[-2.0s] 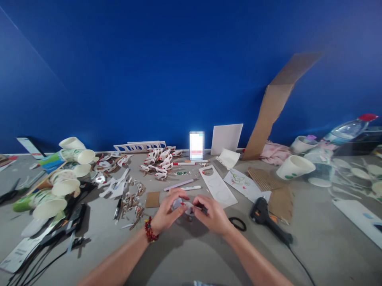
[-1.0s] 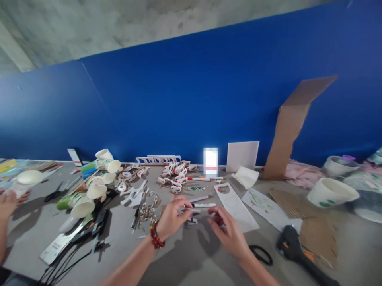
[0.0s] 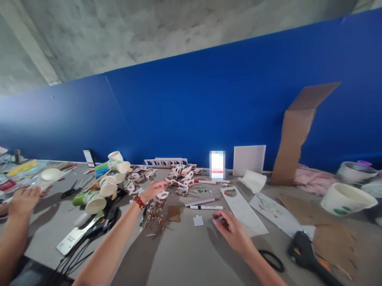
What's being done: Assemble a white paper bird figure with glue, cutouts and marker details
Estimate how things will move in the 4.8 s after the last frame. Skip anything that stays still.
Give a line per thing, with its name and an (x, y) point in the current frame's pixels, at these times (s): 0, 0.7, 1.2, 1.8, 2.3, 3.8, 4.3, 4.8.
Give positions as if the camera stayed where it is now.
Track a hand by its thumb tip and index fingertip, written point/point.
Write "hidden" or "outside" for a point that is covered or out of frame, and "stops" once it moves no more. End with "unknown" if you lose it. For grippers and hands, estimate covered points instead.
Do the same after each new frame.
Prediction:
white paper bird figure: (163, 191) (163, 196) (162, 204) (161, 208) (161, 211) (168, 189) (168, 187) (170, 186)

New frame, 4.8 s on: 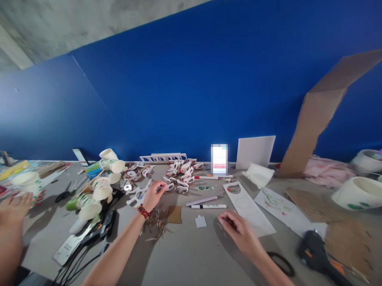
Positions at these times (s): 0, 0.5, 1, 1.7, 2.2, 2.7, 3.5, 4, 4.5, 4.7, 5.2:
white paper strip with cut-out hole: (249, 208) (249, 208) (249, 208) (249, 208) (249, 208) (249, 208) (249, 208) (243, 207) (232, 207) (215, 221) (216, 256)
black-handled scissors: (274, 260) (274, 260) (274, 260) (274, 260) (274, 260) (274, 260) (274, 260) (274, 260) (274, 260) (274, 260) (275, 272)
left hand: (166, 186)/(167, 186) (166, 187)/(166, 187) (165, 188)/(166, 188) (166, 186)/(167, 185) (163, 185)/(164, 182) (165, 189)/(165, 185) (185, 204)/(188, 197) (213, 233)/(219, 225) (215, 222)/(218, 212) (206, 208)/(211, 207) (207, 238)/(210, 231)
right hand: (220, 218)/(221, 224) (221, 218)/(221, 224) (220, 218)/(221, 224) (220, 218)/(221, 224) (221, 217)/(222, 224) (221, 218)/(222, 225) (220, 219)/(221, 227) (248, 218)/(250, 201) (238, 227)/(241, 198) (227, 250)/(228, 214) (264, 242)/(250, 230)

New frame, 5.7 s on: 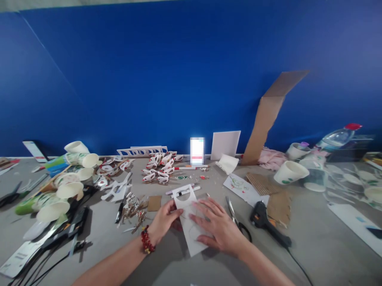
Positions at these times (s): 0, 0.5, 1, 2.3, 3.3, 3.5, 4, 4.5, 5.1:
white paper strip with cut-out hole: (190, 221) (196, 225) (201, 232) (198, 223) stops
lavender pen: (178, 188) (178, 188) (178, 188) (199, 220) (190, 206) (191, 206) (189, 207) (190, 209) (191, 211)
black-handled scissors: (236, 221) (237, 232) (239, 225) stops
left hand: (185, 209)/(185, 204) (188, 213)/(186, 205) (182, 221)/(186, 210) (189, 230)/(189, 209) (189, 223)/(189, 206) stops
right hand: (202, 232)/(195, 215) (217, 209)/(212, 204) unknown

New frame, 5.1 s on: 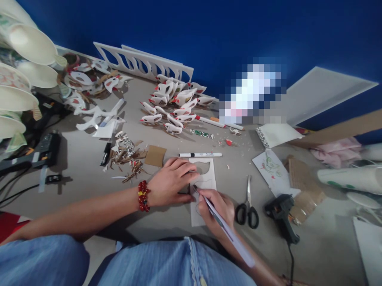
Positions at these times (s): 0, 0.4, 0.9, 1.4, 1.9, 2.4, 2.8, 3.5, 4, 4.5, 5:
lavender pen: (224, 225) (222, 227) (221, 228) (222, 228) (222, 228) (224, 228) (224, 227) (230, 219) (231, 223) (229, 223) (227, 225)

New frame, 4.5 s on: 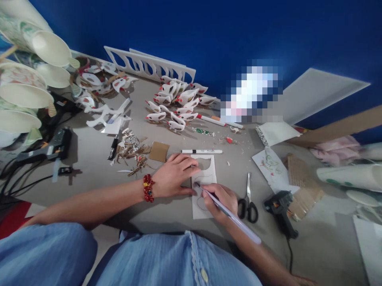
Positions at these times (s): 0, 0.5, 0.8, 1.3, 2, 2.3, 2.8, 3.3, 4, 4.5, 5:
lavender pen: (229, 214) (227, 215) (227, 215) (228, 216) (232, 213) (233, 214) (240, 207) (236, 209) stops

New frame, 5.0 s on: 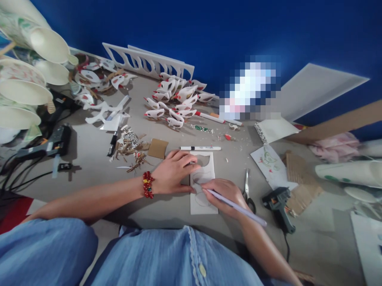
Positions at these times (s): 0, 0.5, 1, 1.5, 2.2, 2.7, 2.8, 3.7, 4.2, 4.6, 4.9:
lavender pen: (233, 205) (238, 206) (248, 201) (241, 213) (238, 208) (240, 206) (240, 206) (242, 203) (244, 206) (245, 204) (247, 203)
right hand: (207, 191)/(202, 192) (208, 193)/(204, 193) (214, 191)/(212, 185) (213, 195)/(210, 194) (210, 192)/(209, 193) (212, 191)/(211, 194) (212, 191)/(211, 193) (214, 191)/(212, 193) (216, 192)/(214, 193) (217, 191)/(215, 193) (219, 190)/(217, 192)

